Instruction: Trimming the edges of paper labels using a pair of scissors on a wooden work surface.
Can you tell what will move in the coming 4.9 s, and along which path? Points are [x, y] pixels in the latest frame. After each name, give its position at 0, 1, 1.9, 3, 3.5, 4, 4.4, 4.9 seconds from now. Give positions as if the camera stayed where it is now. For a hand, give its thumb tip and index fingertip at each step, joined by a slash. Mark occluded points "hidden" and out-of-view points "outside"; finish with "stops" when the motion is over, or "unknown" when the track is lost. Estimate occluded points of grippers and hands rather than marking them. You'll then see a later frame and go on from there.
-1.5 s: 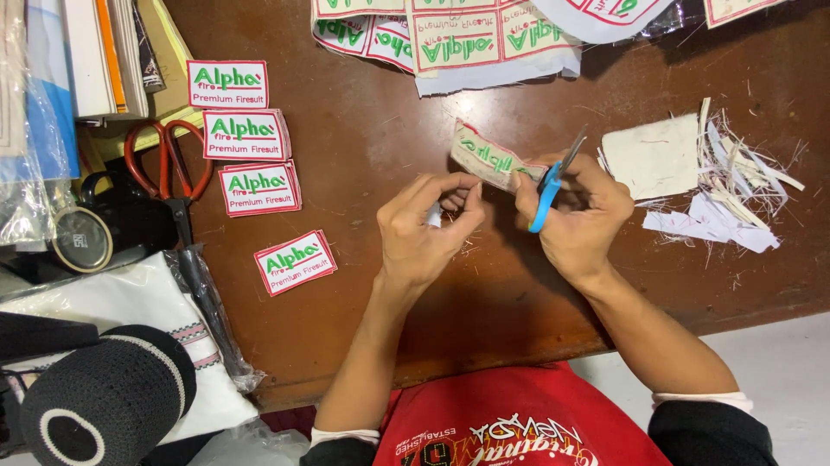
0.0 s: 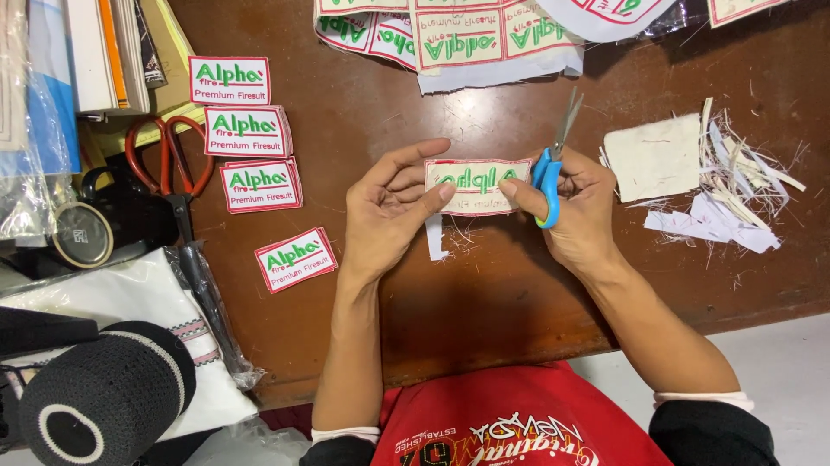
blue-handled scissors: [552, 158] [560, 152] [500, 197] [539, 163] [545, 156] [534, 167] [513, 179] [484, 177]
white Alpha label with red border: [477, 186] [472, 177] [452, 230] [470, 192] [465, 174] [447, 182] [446, 212] [420, 223]
left hand: [455, 190]/[442, 142] [423, 162]/[426, 145] [449, 171]/[458, 187] [447, 205]/[455, 210] [462, 198]/[454, 168] [459, 202]/[429, 150] [434, 196]/[416, 159] [422, 206]/[417, 192]
right hand: [497, 182]/[523, 176] [503, 174]/[523, 160] [472, 223]/[478, 206] [487, 192]/[500, 172] [495, 181]/[512, 164] [485, 192]/[503, 170] [470, 208]/[485, 183] [446, 213]/[459, 189]

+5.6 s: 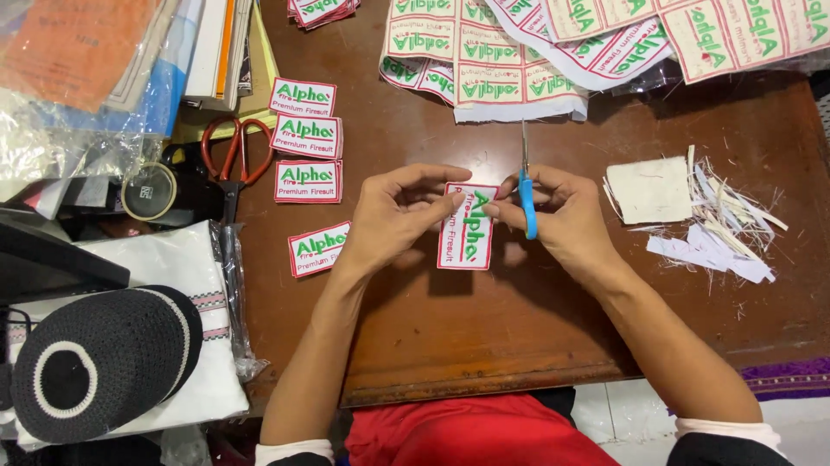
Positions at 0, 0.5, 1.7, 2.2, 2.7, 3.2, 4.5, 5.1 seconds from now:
blue-handled scissors: [525, 181] [504, 238] [542, 209] [519, 232] [512, 244] [507, 241] [529, 203] [546, 186]
white Alpha label with red border: [468, 227] [459, 194] [473, 220] [489, 234] [486, 232] [459, 214] [486, 225] [500, 207]
left hand: [466, 200]/[464, 173] [441, 181]/[432, 156] [463, 201]/[457, 185] [485, 216]/[476, 200] [479, 215]/[472, 209] [445, 195]/[443, 190] [473, 212]/[471, 204] [492, 228]/[468, 186]
right hand: [485, 207]/[498, 190] [489, 288]/[497, 277] [497, 244]/[501, 228] [490, 242]/[501, 235] [488, 248]/[497, 238] [487, 283]/[500, 275] [499, 222]/[506, 216] [506, 205]/[517, 204]

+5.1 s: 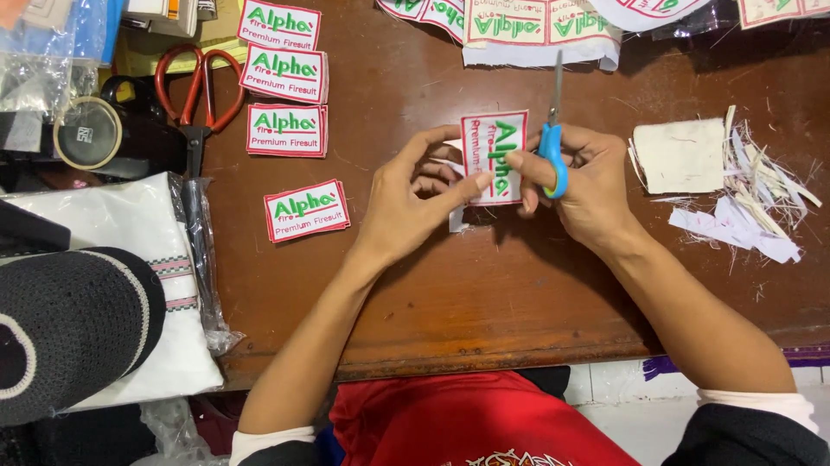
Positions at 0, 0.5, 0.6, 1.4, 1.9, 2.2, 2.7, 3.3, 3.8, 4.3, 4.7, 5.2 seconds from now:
blue-handled scissors: [551, 132] [493, 193] [493, 192] [495, 191] [494, 189] [497, 187] [497, 190] [495, 189] [493, 189] [491, 200] [579, 135] [567, 134]
white Alpha label with red border: [495, 158] [467, 145] [474, 152] [474, 152] [476, 148] [486, 148] [486, 148] [486, 148] [500, 138] [509, 141] [492, 148] [503, 181]
left hand: [485, 184]/[457, 133] [453, 146]/[444, 119] [459, 154]/[453, 126] [454, 150]/[451, 127] [458, 153]/[452, 131] [450, 148]/[453, 133] [447, 144]/[451, 128] [444, 148]/[453, 132] [456, 143]/[456, 126] [457, 144]/[458, 126] [449, 152]/[454, 134] [468, 165]/[476, 155]
right hand: [502, 156]/[515, 154] [476, 237]/[483, 228] [476, 236]/[482, 229] [486, 231]/[487, 229] [487, 227]/[485, 229] [490, 226]/[482, 227] [488, 227]/[486, 230] [488, 226]/[477, 227] [494, 226]/[470, 226] [471, 248]/[476, 235] [523, 152]/[563, 111] [512, 166]/[536, 131]

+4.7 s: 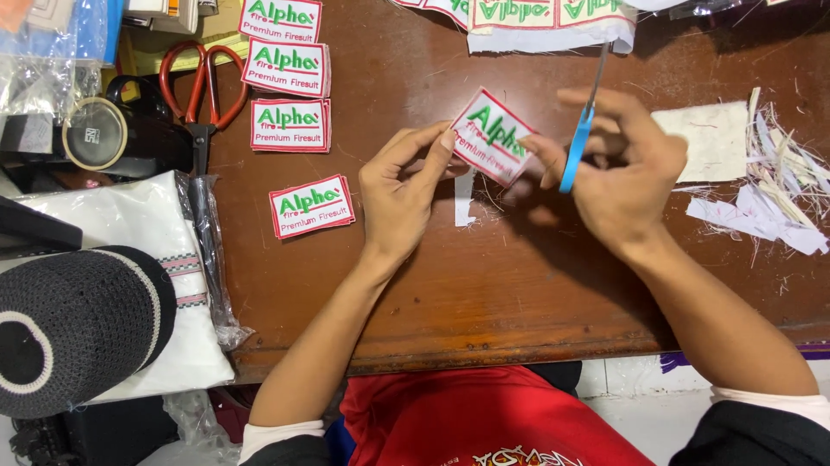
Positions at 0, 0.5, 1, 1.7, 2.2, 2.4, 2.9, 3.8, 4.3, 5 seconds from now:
blue-handled scissors: [585, 122] [572, 120] [551, 161] [561, 147] [573, 168] [528, 194] [519, 187] [555, 131] [592, 100] [518, 178]
white Alpha label with red border: [494, 137] [506, 172] [508, 156] [507, 168] [492, 162] [489, 167] [490, 173] [494, 169] [533, 141] [480, 156]
left hand: [449, 142]/[454, 123] [468, 155]/[478, 145] [493, 167]/[482, 150] [485, 160]/[482, 150] [458, 147]/[458, 141] [460, 152]/[461, 142] [467, 156]/[468, 144] [470, 155]/[471, 143] [494, 197]/[488, 162] [461, 141]/[455, 117]
right hand: [527, 140]/[568, 96] [514, 156]/[539, 118] [504, 155]/[529, 140] [510, 151]/[534, 134] [545, 238]/[544, 209] [516, 255]/[524, 241] [509, 242]/[516, 232] [517, 175]/[525, 121] [541, 127]/[556, 124] [502, 228]/[512, 221]

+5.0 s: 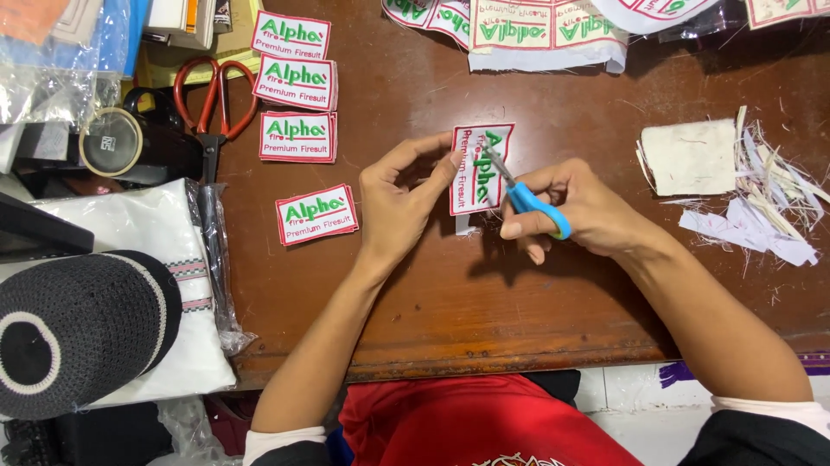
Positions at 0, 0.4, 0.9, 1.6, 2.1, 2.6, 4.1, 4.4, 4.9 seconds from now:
blue-handled scissors: [516, 190] [509, 192] [507, 190] [498, 195] [500, 188] [502, 187] [492, 201] stops
white Alpha label with red border: [480, 168] [481, 176] [478, 178] [479, 174] [479, 168] [480, 170] [465, 188] stops
left hand: [463, 154]/[457, 132] [464, 159]/[461, 136] [462, 158]/[459, 136] [468, 156]/[462, 135] [463, 152]/[445, 124] [463, 153]/[444, 140] [442, 155]/[446, 151] stops
right hand: [501, 237]/[511, 231] [499, 237]/[505, 234] [498, 227]/[501, 230] [484, 237]/[487, 228] [483, 225]/[484, 225] [494, 217]/[483, 226] [481, 244]/[490, 241] stops

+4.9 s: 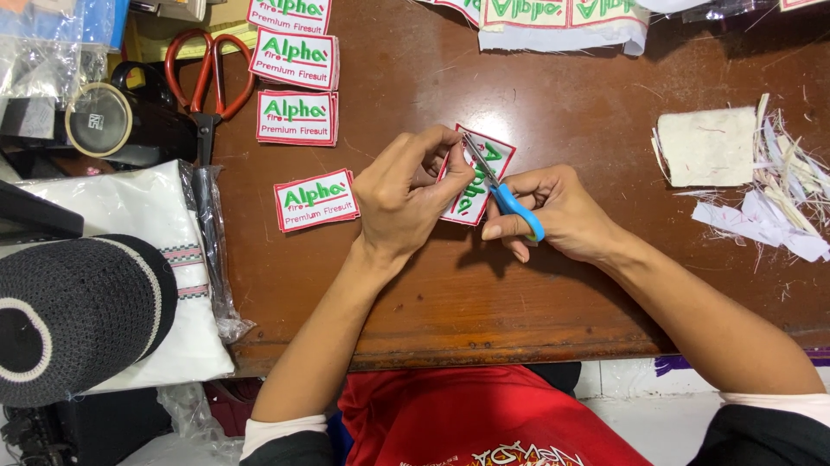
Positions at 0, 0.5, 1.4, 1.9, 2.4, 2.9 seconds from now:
left hand: [449, 146]/[457, 142] [448, 142]/[451, 136] [461, 134]/[457, 124] [459, 135]/[454, 126] stops
right hand: [483, 236]/[493, 230] [486, 233]/[495, 227] [497, 217]/[496, 234] stops

